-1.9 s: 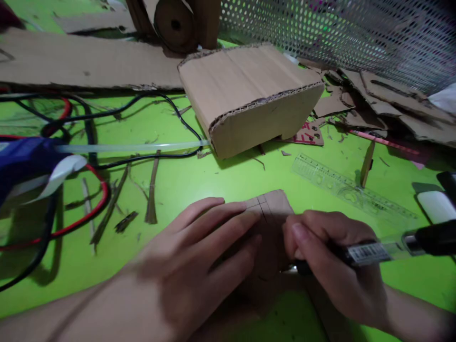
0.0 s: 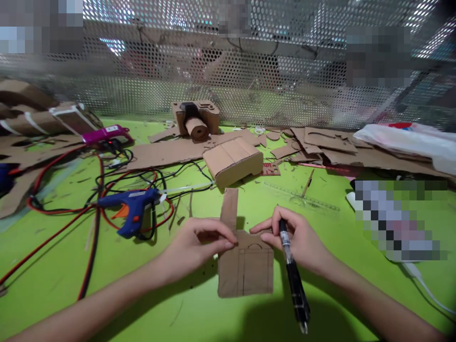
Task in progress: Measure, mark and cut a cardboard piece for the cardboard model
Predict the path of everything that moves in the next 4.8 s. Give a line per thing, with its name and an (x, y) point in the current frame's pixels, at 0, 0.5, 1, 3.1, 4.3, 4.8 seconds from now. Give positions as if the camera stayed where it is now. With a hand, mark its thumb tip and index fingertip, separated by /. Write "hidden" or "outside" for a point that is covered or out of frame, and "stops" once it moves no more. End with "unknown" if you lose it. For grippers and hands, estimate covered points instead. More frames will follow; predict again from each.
L-shaped marked cardboard piece: (243, 259) (245, 251) (242, 234) (234, 221) (242, 235) (238, 264)
black pen: (291, 266) (312, 243) (309, 256) (297, 244) (251, 216) (251, 216)
left hand: (236, 241)/(236, 246) (232, 233)/(231, 237) (225, 224)/(225, 226) (204, 205)/(192, 194) (232, 231)/(230, 219) (231, 251)/(232, 236)
right hand: (257, 237)/(275, 234) (261, 227)/(286, 228) (258, 235)/(280, 233) (263, 218)/(273, 220) (262, 220)/(254, 217) unknown

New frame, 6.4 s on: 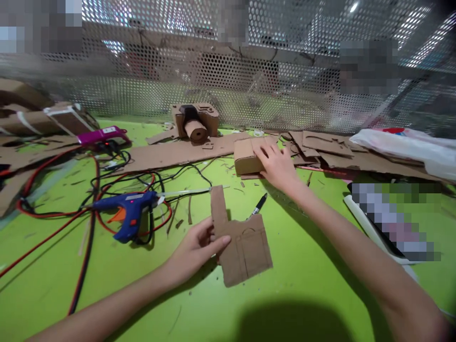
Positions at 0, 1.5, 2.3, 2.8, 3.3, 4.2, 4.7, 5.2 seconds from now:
L-shaped marked cardboard piece: (241, 247) (239, 246) (247, 251) (247, 253) (245, 256) (246, 258) (248, 260) (257, 264)
black pen: (257, 207) (278, 232) (299, 224) (295, 217) (270, 194) (265, 206) stops
gold craft knife: (309, 179) (309, 179) (309, 179) (309, 179) (309, 179) (307, 184) (285, 199) (294, 205)
left hand: (236, 237)/(232, 228) (232, 236)/(227, 223) (237, 246)/(206, 264) (233, 246)/(242, 250) (231, 250)/(236, 256) (231, 253)/(237, 257) (230, 253)/(237, 255) (237, 295)/(255, 256)
right hand: (255, 164)/(254, 151) (277, 212)/(278, 216) (258, 215)/(262, 231) (253, 216)/(270, 228) (262, 212)/(270, 220) (304, 175)/(309, 170) (282, 206)/(272, 194) (276, 218)/(263, 224)

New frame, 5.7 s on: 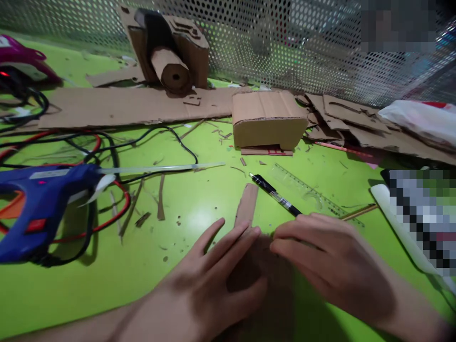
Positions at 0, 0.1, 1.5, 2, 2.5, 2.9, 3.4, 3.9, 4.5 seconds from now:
gold craft knife: (343, 219) (335, 217) (317, 208) (322, 212) (323, 221) (322, 220) (322, 220) (322, 222) (323, 225)
left hand: (252, 303)/(265, 284) (252, 299)/(260, 286) (253, 264)/(258, 236) (236, 282)/(248, 287) (254, 292)/(275, 276) (256, 298)/(272, 280) (260, 302)/(271, 282) (258, 304)/(274, 279) (262, 311)/(272, 283)
right hand: (285, 239)/(273, 256) (283, 239)/(270, 256) (275, 247)/(267, 255) (284, 238)/(270, 253) (280, 242)/(267, 259) (276, 244)/(266, 258) stops

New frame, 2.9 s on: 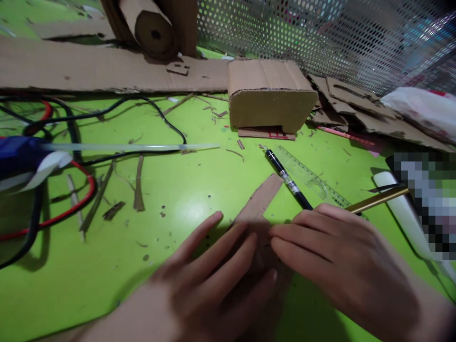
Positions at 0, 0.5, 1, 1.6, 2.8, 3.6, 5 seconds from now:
L-shaped marked cardboard piece: (262, 261) (262, 262) (262, 263) (260, 263) (262, 266) (270, 274) (272, 281)
gold craft knife: (359, 206) (359, 206) (356, 208) (356, 212) (366, 208) (366, 210) (375, 225)
left hand: (260, 301)/(277, 277) (265, 305)/(275, 279) (261, 306)/(278, 275) (267, 315)/(275, 279) (263, 312)/(280, 271) (240, 307)/(271, 279) (252, 304)/(270, 272)
right hand: (285, 237)/(268, 252) (289, 240)/(271, 255) (284, 239)/(267, 256) (283, 239)/(267, 254) (279, 240)/(267, 259) (290, 236)/(269, 253) (289, 246)/(268, 253)

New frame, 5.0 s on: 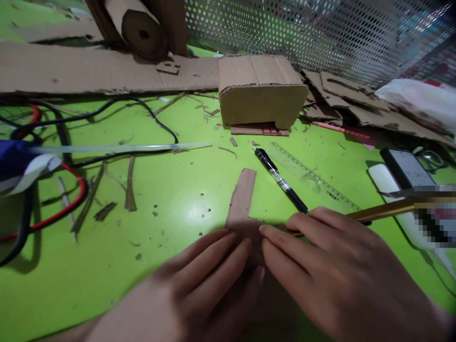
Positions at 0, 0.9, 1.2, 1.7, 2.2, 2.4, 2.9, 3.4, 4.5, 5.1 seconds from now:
L-shaped marked cardboard piece: (265, 276) (266, 271) (266, 270) (265, 268) (266, 268) (266, 267) (266, 267) (262, 267) (253, 264) (254, 264)
gold craft knife: (365, 216) (352, 203) (353, 205) (353, 206) (354, 201) (354, 203) (358, 204) (366, 214) (345, 200) (344, 197)
left hand: (244, 298)/(263, 267) (240, 304)/(267, 281) (245, 304)/(273, 283) (250, 302)/(269, 282) (247, 304)/(265, 282) (258, 305)/(266, 283) (254, 305)/(267, 283) (258, 305)/(270, 277) (230, 307)/(267, 274) (226, 299)/(266, 276)
right hand: (280, 240)/(262, 248) (273, 236)/(264, 254) (276, 240)/(267, 257) (280, 238)/(264, 251) (277, 234)/(271, 258) (276, 236)/(270, 257) (279, 234)/(273, 257) (282, 244)/(268, 253) (263, 245)/(264, 254) (272, 248)/(266, 255)

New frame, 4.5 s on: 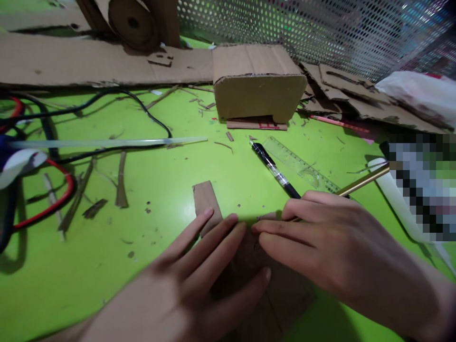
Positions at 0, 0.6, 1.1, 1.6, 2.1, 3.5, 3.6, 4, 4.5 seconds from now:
gold craft knife: (343, 193) (342, 190) (348, 194) (344, 188) (348, 194) (354, 200) (361, 209) (353, 198) (359, 204)
left hand: (227, 304)/(264, 270) (222, 296)/(263, 272) (248, 315)/(262, 273) (229, 298)/(265, 276) (238, 295)/(265, 270) (231, 296)/(267, 268) (234, 302)/(268, 271) (229, 302)/(268, 273) (235, 295)/(272, 266)
right hand: (260, 241)/(261, 250) (269, 244)/(263, 251) (269, 238)/(257, 244) (268, 234)/(265, 248) (268, 238)/(260, 251) (272, 236)/(262, 252) (271, 244)/(256, 244) (272, 234)/(267, 254) (271, 235)/(260, 249)

